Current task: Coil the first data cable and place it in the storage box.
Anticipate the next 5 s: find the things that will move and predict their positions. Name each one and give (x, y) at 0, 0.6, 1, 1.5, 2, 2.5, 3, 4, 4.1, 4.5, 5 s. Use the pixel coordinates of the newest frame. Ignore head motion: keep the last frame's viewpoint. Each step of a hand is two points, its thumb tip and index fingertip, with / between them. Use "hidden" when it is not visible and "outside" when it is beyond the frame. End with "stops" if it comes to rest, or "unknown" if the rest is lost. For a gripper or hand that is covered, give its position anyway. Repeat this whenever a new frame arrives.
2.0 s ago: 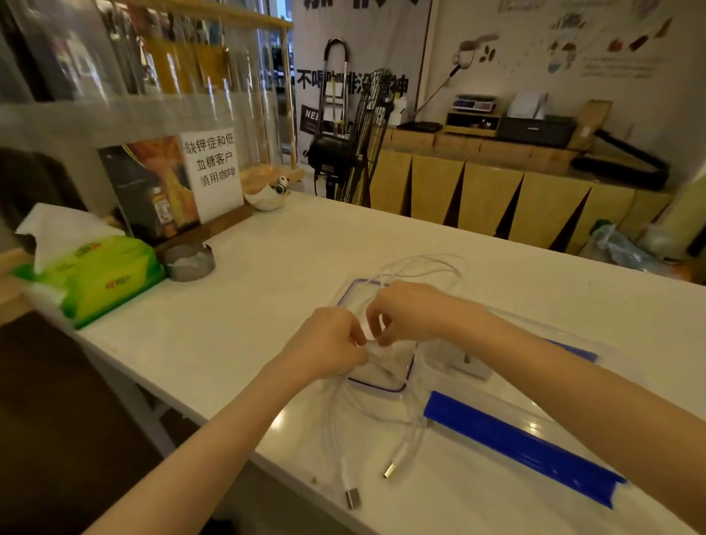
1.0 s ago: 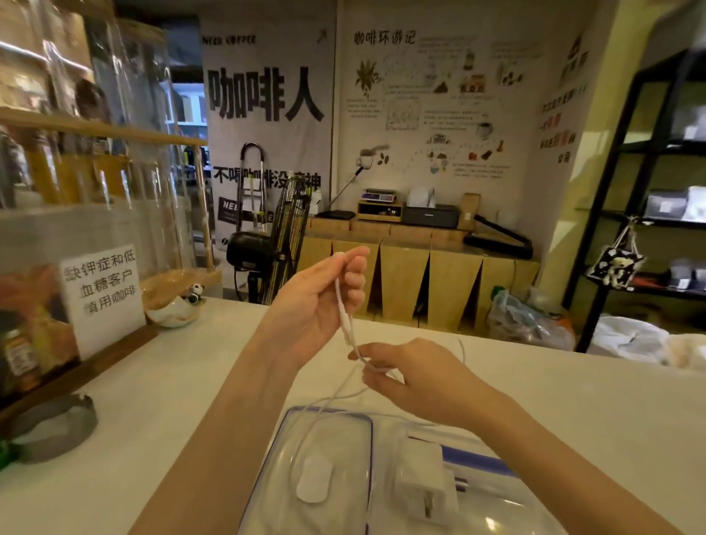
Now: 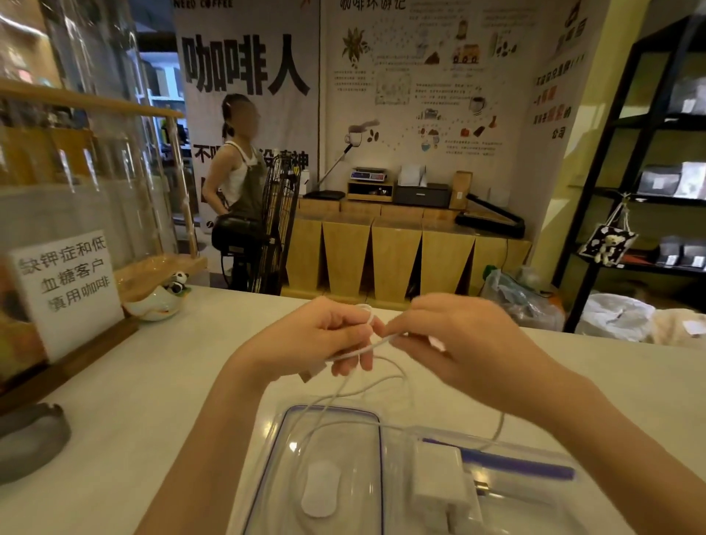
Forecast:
white USB data cable: (366, 346) (368, 301) (332, 319) (350, 312) (320, 289) (364, 325) (350, 271) (364, 314) (351, 291) (340, 305) (396, 346)
left hand: (373, 328)/(391, 349) (345, 243)/(379, 247) (321, 256)/(349, 261) (351, 278)/(362, 320) (281, 241)/(317, 236) (371, 291)/(387, 351) (322, 240)/(351, 238) (354, 268)/(363, 319) (336, 249)/(349, 276) (320, 253)/(358, 256) (403, 280)/(423, 371)
right hand: (385, 337)/(371, 332) (365, 321)/(341, 314) (343, 381)/(318, 357) (378, 271)/(362, 252) (324, 367)/(299, 350) (388, 300)/(378, 299) (375, 313)/(340, 292) (415, 285)/(398, 288) (403, 297)/(382, 306) (351, 403)/(339, 381) (395, 316)/(390, 308)

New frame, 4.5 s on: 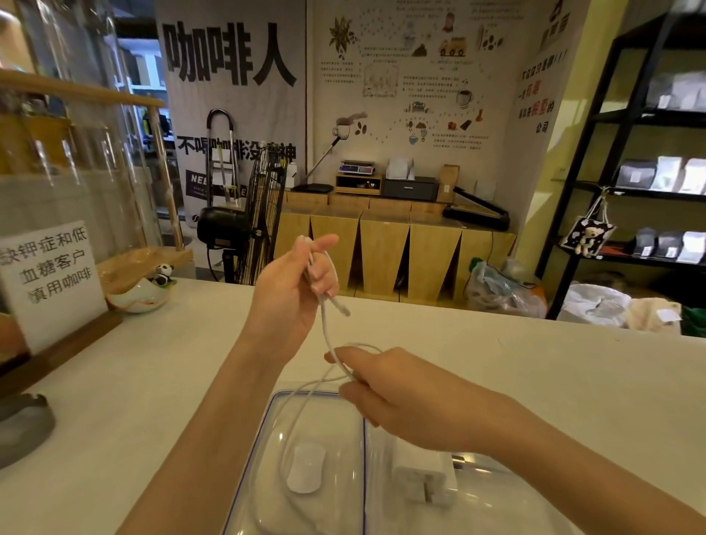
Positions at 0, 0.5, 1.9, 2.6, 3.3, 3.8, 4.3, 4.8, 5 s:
white USB data cable: (322, 289) (373, 325) (410, 311) (399, 333) (407, 309) (414, 346) (477, 461) (502, 473) (509, 493)
left hand: (303, 240)/(339, 242) (380, 263)/(399, 348) (403, 290)/(405, 324) (381, 307)/(394, 332) (392, 285)/(397, 319) (414, 322)/(404, 357) (489, 436)/(471, 464) (510, 445)/(494, 440) (495, 462)/(483, 465)
right hand: (332, 381)/(321, 361) (372, 296)/(369, 290) (408, 262)/(418, 305) (372, 313)/(361, 309) (409, 292)/(422, 260) (449, 315)/(412, 318) (513, 452)/(486, 447) (527, 459)/(540, 476) (548, 471)/(563, 487)

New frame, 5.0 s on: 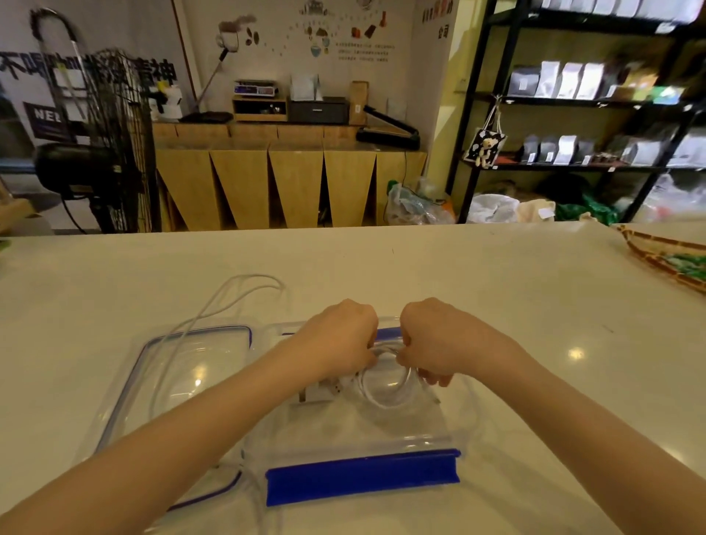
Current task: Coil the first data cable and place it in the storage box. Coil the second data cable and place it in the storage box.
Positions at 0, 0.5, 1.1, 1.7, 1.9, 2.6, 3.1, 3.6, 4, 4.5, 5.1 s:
white USB data cable: (221, 300) (221, 300) (221, 300) (221, 300) (78, 396) (24, 419) outside outside (0, 175) outside (49, 247)
left hand: (371, 353)/(357, 357) (381, 357)/(358, 367) (372, 352)/(378, 350) (136, 373)/(135, 359) (146, 396)/(145, 389) (149, 361)/(178, 378) (91, 232)/(152, 224) (94, 160)/(134, 163) (142, 193)/(166, 223) (22, 109)/(75, 92) (183, 233)/(199, 282)
right hand: (411, 349)/(418, 358) (405, 349)/(408, 346) (403, 348)/(409, 343) (191, 341)/(181, 332) (157, 362)/(175, 358) (141, 374)/(162, 377) (126, 246)/(99, 222) (110, 312)/(96, 302) (112, 173)/(106, 171) (126, 246)/(88, 252) (158, 235)/(159, 237)

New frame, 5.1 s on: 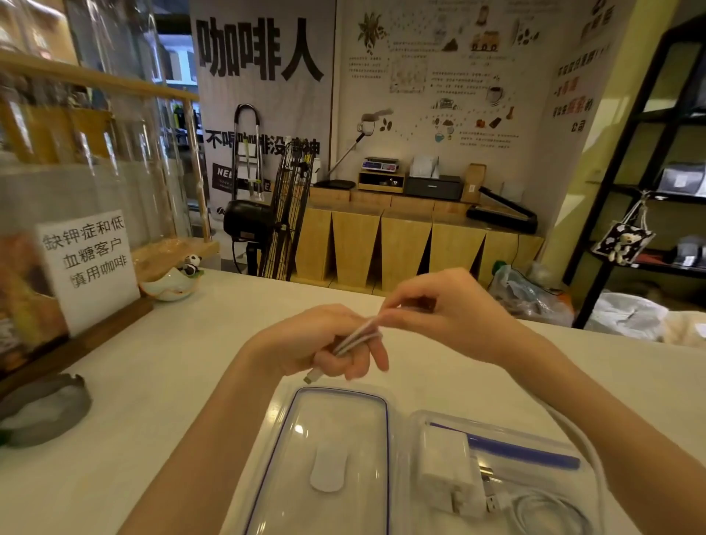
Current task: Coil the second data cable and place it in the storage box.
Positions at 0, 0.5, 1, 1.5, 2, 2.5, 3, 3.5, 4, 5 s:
white USB data cable: (359, 336) (363, 282) (356, 304) (425, 337) (358, 316) (385, 337) (354, 285) (387, 350) (418, 356) (457, 336)
left hand: (380, 313)/(387, 361) (345, 238)/(367, 240) (367, 273)/(385, 282) (425, 281)/(438, 337) (341, 255)/(369, 264) (392, 289)/(396, 342) (319, 244)/(343, 253) (399, 290)/(414, 341) (429, 293)/(409, 362) (439, 312)/(447, 338)
right hand: (373, 316)/(367, 314) (368, 328)/(347, 346) (373, 372)/(352, 366) (436, 275)/(424, 293) (368, 370)/(349, 362) (413, 290)/(401, 281) (374, 344)/(352, 339) (388, 342)/(374, 340) (418, 313)/(406, 342) (457, 289)/(448, 329)

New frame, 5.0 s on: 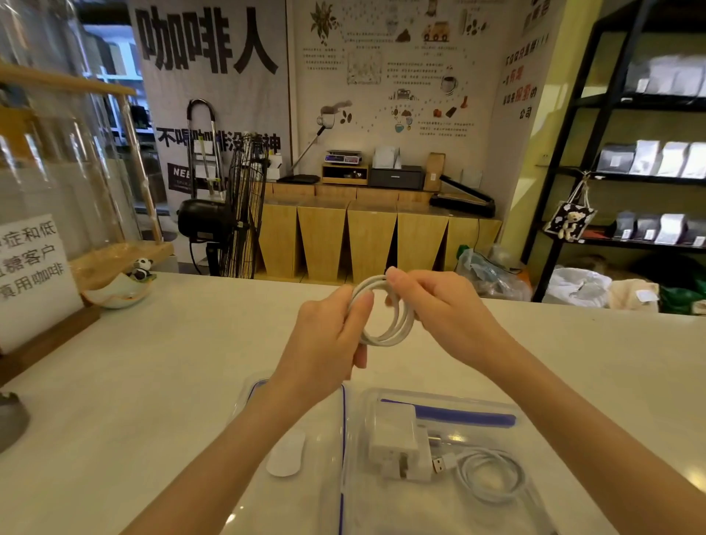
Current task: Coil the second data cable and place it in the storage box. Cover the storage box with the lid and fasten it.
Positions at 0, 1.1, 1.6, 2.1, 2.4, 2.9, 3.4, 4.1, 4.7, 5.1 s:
white USB data cable: (383, 311) (369, 300) (369, 330) (424, 400) (466, 467) (440, 495) (444, 493) (447, 500) stops
clear lid with blue rim: (287, 454) (287, 454) (287, 454) (287, 454) (287, 454) (287, 454) (287, 454) (287, 454) (286, 443) (326, 330)
left hand: (373, 292)/(381, 315) (361, 281)/(360, 319) (371, 305)/(354, 342) (424, 367)/(413, 404) (460, 442)/(439, 472) (437, 490)/(425, 483) (445, 476)/(431, 480) (269, 426)/(278, 406) (203, 433)/(214, 453) (285, 338)/(290, 296)
right hand: (387, 268)/(383, 307) (379, 279)/(355, 294) (401, 323)/(429, 371) (448, 384)/(427, 421) (475, 446)/(465, 444) (453, 499)/(452, 482) (448, 493)/(445, 471) (329, 368)/(322, 362) (334, 354)/(327, 353) (408, 279)/(404, 275)

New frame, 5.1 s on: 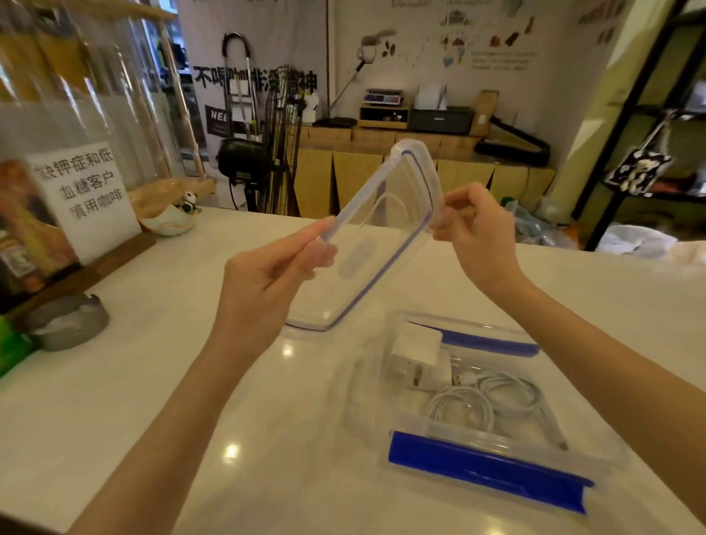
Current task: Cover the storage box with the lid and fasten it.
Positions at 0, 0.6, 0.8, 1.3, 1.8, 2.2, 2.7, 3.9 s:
clear lid with blue rim: (359, 243) (501, 353) (498, 367) (489, 374) (485, 373) (494, 380) (497, 382) (475, 377)
left hand: (321, 239)/(326, 206) (511, 425)/(506, 399) (505, 443)/(504, 416) (491, 453)/(487, 417) (462, 490)/(481, 407) (483, 488)/(489, 401) (491, 445)/(483, 398) (462, 322)/(455, 328)
right hand: (444, 205)/(440, 200) (579, 331)/(586, 315) (578, 355)/(591, 342) (576, 362)/(579, 346) (506, 496)/(508, 421) (534, 486)/(511, 418) (550, 450)/(518, 415) (480, 311)/(477, 320)

